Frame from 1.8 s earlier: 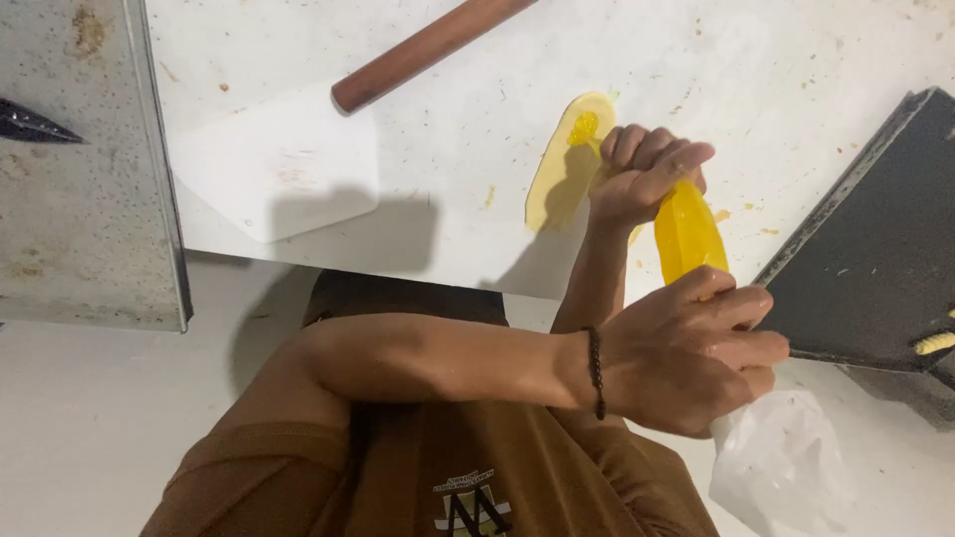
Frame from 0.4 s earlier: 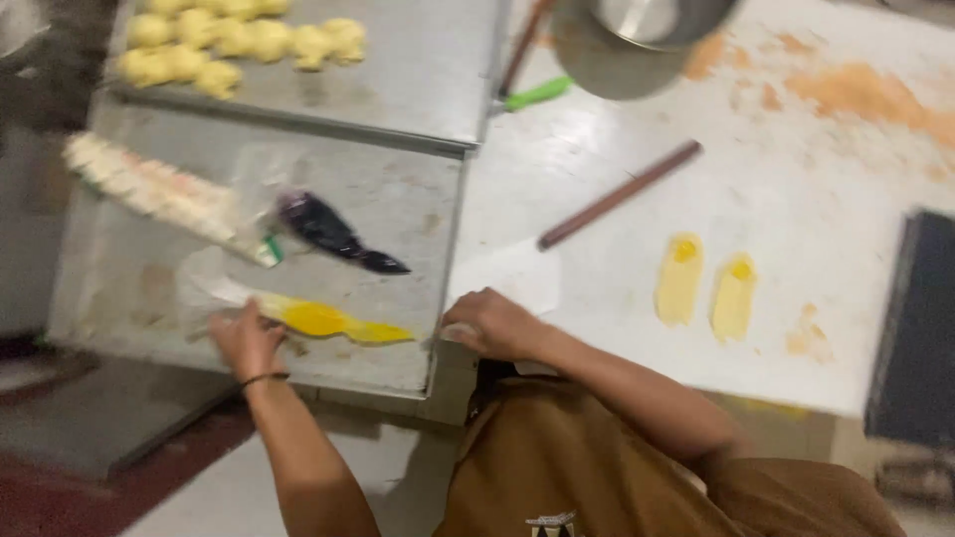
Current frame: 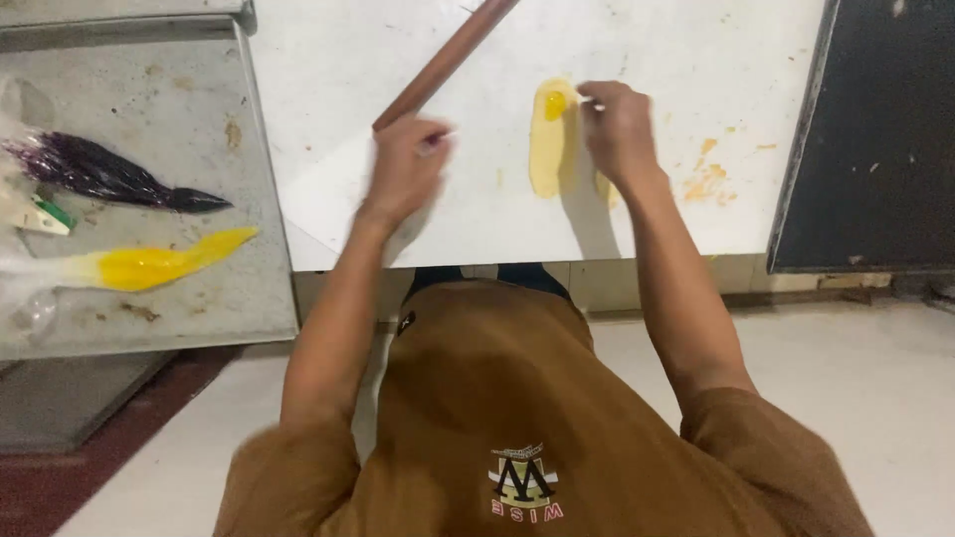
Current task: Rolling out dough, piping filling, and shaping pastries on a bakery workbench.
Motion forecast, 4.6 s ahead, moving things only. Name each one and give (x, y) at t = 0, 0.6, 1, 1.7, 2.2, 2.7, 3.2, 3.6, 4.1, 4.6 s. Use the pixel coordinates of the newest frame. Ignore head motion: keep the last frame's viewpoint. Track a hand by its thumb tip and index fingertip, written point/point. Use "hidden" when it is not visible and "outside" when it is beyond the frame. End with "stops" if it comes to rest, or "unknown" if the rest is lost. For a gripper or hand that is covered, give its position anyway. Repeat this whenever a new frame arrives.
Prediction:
pale yellow pastry dough: (552, 139) (564, 139) (575, 146) (578, 153) (593, 150) (600, 149) (619, 144) (702, 126) stops
pale yellow pastry dough: (604, 182) (604, 182) (604, 182) (604, 182) (604, 182) (604, 182) (604, 182) (604, 182) (620, 155) (627, 159)
left hand: (448, 141)/(454, 132) (543, 92)/(548, 93) (538, 109)/(544, 117) (533, 125)/(536, 122) (544, 155)/(554, 144) (541, 128)/(549, 107) (544, 219)/(540, 176) (587, 114)/(592, 93) (607, 107)/(614, 113) (612, 127)/(614, 139)
right hand: (592, 106)/(580, 88) (573, 92)/(566, 96) (570, 120)/(575, 117) (592, 117)/(593, 141) (563, 167)/(570, 151) (576, 124)/(578, 115) (566, 218)/(565, 183) (663, 116)/(669, 127) (645, 108)/(630, 112) (653, 133)/(646, 135)

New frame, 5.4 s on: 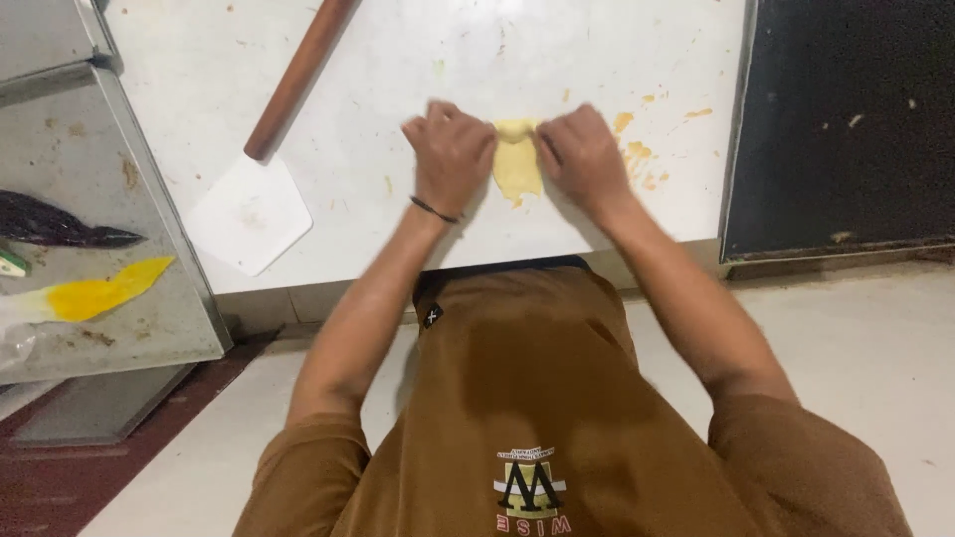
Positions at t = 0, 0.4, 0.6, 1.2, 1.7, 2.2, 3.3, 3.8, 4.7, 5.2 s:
white plastic dough scraper: (249, 215) (249, 215) (249, 215) (249, 215) (249, 215) (255, 211) (359, 232) (412, 179) (422, 184) (442, 175)
left hand: (489, 128)/(489, 140) (505, 163)/(510, 157) (500, 150)/(494, 131) (488, 129)/(498, 142) (511, 242)/(502, 191) (288, 276)/(226, 191) (348, 270)/(340, 231) (416, 219)/(406, 203) (430, 220)/(421, 215) (455, 213)/(446, 207)
right hand: (536, 137)/(539, 135) (522, 170)/(519, 153) (529, 148)/(538, 127) (531, 139)/(532, 132) (530, 229)/(534, 185) (504, 211)/(511, 202) (428, 284)/(415, 237) (408, 290)/(410, 209) (420, 270)/(422, 228) (460, 245)/(457, 225)

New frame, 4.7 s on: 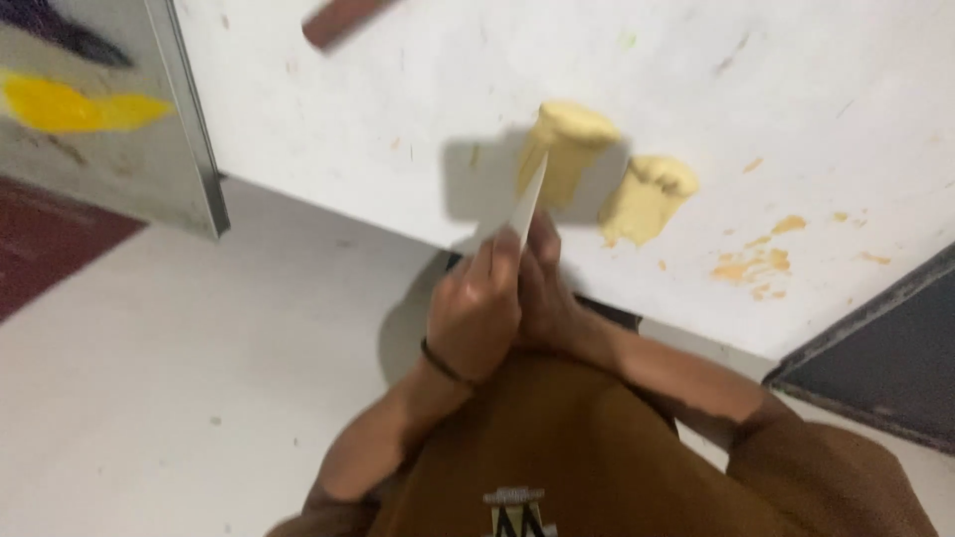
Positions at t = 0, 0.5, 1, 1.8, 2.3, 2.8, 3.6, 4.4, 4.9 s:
white plastic dough scraper: (527, 206) (557, 209) (551, 252) (616, 243) (655, 244) (686, 269) (525, 294) (321, 175) (321, 175)
left hand: (515, 251)/(507, 237) (548, 258)/(540, 242) (538, 304)/(534, 283) (596, 298)/(591, 275) (634, 302)/(625, 277) (669, 324)/(664, 300) (522, 320)/(494, 282) (561, 107)/(561, 103) (565, 156)/(558, 163)
right hand: (476, 288)/(499, 245) (528, 266)/(536, 240) (510, 325)/(522, 294) (569, 324)/(602, 295) (578, 342)/(612, 307) (577, 348)/(612, 307) (596, 343)/(627, 318) (616, 130)/(630, 123) (584, 169)/(586, 175)

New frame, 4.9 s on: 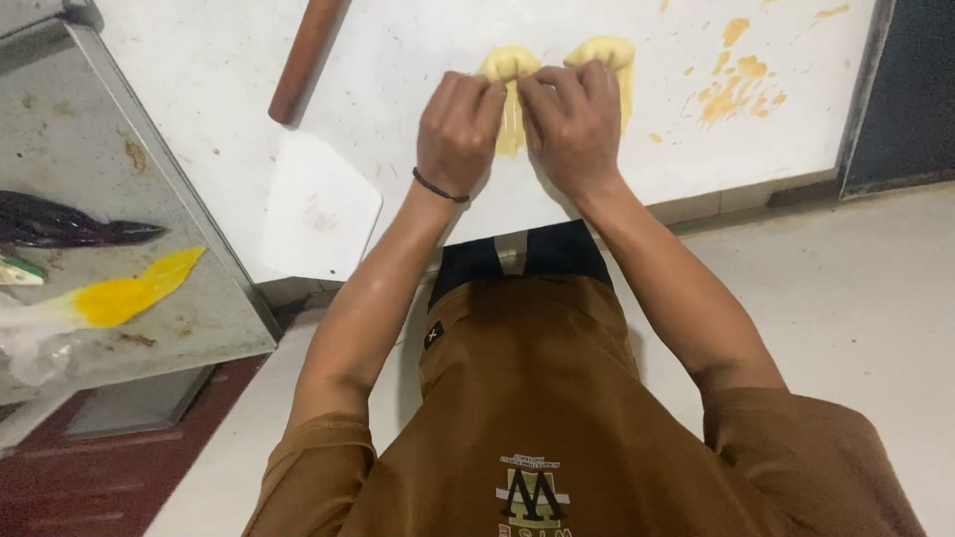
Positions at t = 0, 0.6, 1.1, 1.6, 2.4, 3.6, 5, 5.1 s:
pale yellow pastry dough: (509, 90) (507, 91) (510, 89) (505, 90) (509, 85) (507, 85) (513, 144) (516, 146)
left hand: (499, 79)/(498, 89) (488, 73)/(495, 68) (480, 77)/(487, 66) (481, 135)/(480, 136) (485, 70)/(481, 75) (480, 54)/(477, 53) (491, 152)/(485, 137) (489, 159)/(490, 144)
right hand: (520, 80)/(525, 84) (501, 69)/(526, 53) (532, 73)/(542, 63) (531, 102)/(538, 81) (528, 63)/(545, 58) (526, 64)/(536, 56) (533, 151)/(542, 131) (530, 159)/(539, 143)

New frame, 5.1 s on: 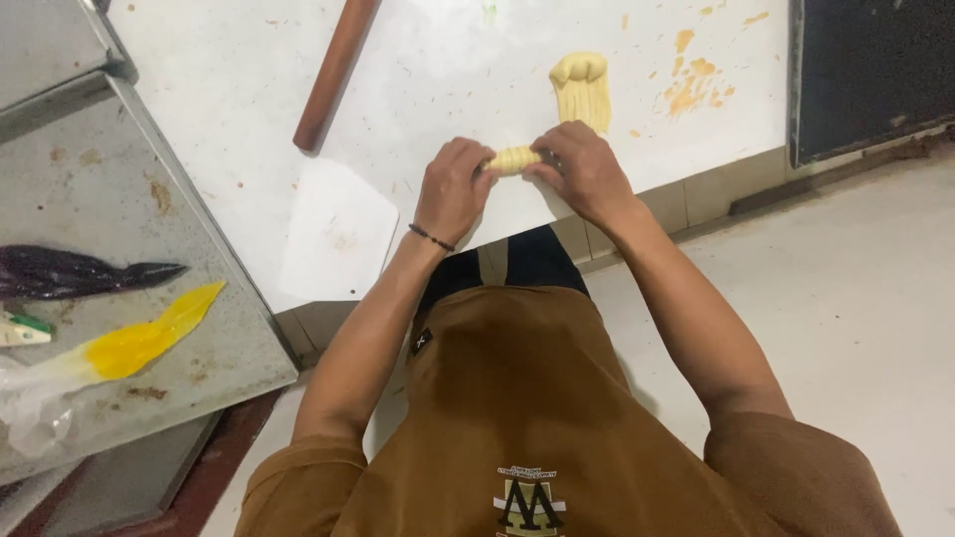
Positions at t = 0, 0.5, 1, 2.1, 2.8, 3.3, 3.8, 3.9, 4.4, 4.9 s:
pale yellow pastry dough: (513, 160) (519, 171) outside outside hidden hidden hidden hidden hidden hidden
pale yellow pastry dough: (580, 90) (580, 90) (580, 90) (580, 90) (580, 90) (604, 112) (620, 107) (609, 109) (620, 105) (608, 113)
left hand: (492, 172)/(492, 158) (509, 181)/(506, 146) outside outside (585, 117)/(583, 92) (588, 98)/(586, 99) (594, 102)/(593, 106) (582, 108)/(581, 71) (603, 80)/(592, 92) (585, 137)/(581, 138)
right hand: (528, 168)/(535, 152) (533, 180)/(531, 122) outside outside (733, 81)/(736, 63) (619, 96)/(626, 89) (644, 92)/(657, 87) (628, 93)/(641, 46) (634, 73)/(645, 83) (619, 143)/(623, 140)

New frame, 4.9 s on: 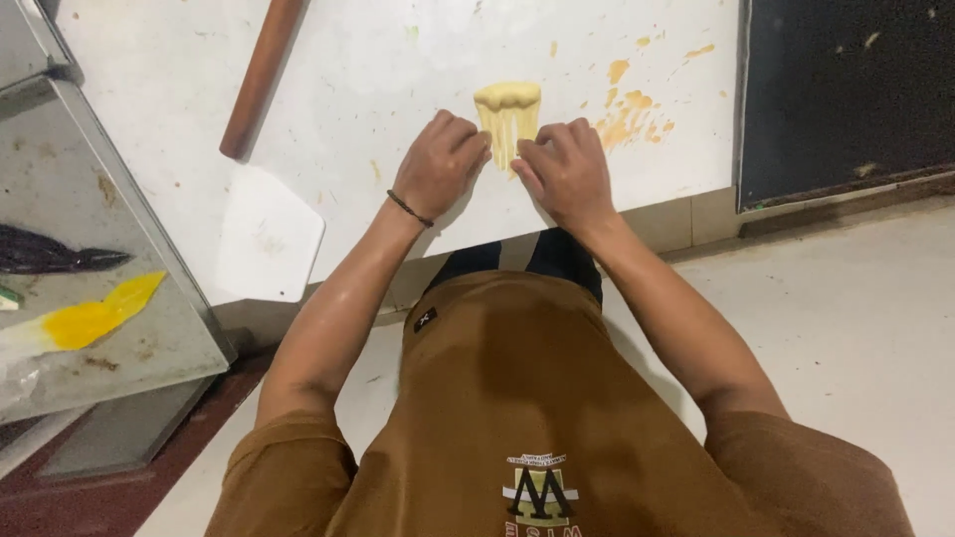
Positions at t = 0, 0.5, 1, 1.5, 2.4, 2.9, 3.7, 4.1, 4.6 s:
pale yellow pastry dough: (507, 122) (508, 119) (508, 118) (508, 126) (514, 153) (509, 173) (797, 115) outside outside
left hand: (488, 146)/(485, 146) (497, 181)/(489, 161) (485, 110)/(475, 91) (497, 123)/(495, 108) (495, 163)/(489, 162) (494, 183)/(483, 173) (750, 141)/(750, 113) outside outside
right hand: (514, 156)/(524, 153) (514, 187)/(518, 172) (532, 107)/(541, 66) (518, 119)/(517, 112) (532, 161)/(535, 156) (530, 183)/(539, 171) (798, 135)/(841, 49) outside outside

